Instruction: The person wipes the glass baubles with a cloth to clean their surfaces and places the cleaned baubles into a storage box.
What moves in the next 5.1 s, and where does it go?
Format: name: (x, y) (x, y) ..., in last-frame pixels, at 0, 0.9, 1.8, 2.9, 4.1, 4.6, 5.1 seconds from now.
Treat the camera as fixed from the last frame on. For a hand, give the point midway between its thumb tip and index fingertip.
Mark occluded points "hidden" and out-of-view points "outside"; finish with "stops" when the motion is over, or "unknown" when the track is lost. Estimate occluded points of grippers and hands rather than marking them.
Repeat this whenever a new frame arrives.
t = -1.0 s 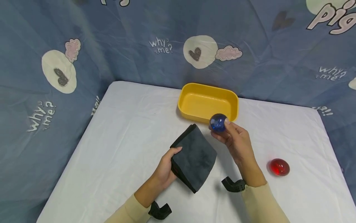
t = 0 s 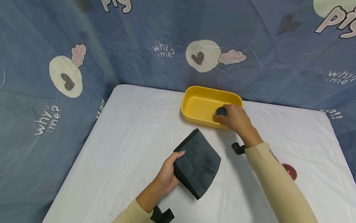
blue glass bauble: (222, 113) (220, 117) hidden (217, 122) stops
red glass bauble: (289, 172) (289, 172) (289, 172) (289, 172) (277, 171) (248, 161) (216, 165)
left hand: (183, 149) (182, 150) (183, 151) (186, 150) (186, 150) (188, 150) (190, 150)
right hand: (214, 113) (213, 115) (215, 114) (274, 151) (268, 162) (241, 151) (204, 158)

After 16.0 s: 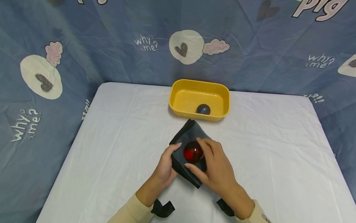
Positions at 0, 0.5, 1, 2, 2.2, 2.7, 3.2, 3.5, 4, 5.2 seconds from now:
right hand: (187, 151) (189, 150) (189, 150) (188, 150) (189, 149) (189, 148) (190, 150) (191, 150) (194, 150) (190, 149)

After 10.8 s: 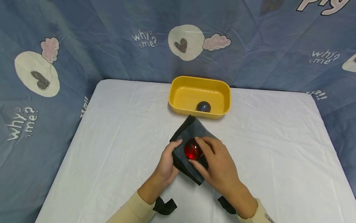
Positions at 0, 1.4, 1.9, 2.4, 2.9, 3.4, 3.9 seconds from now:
right hand: (187, 150) (194, 146) (191, 148) stops

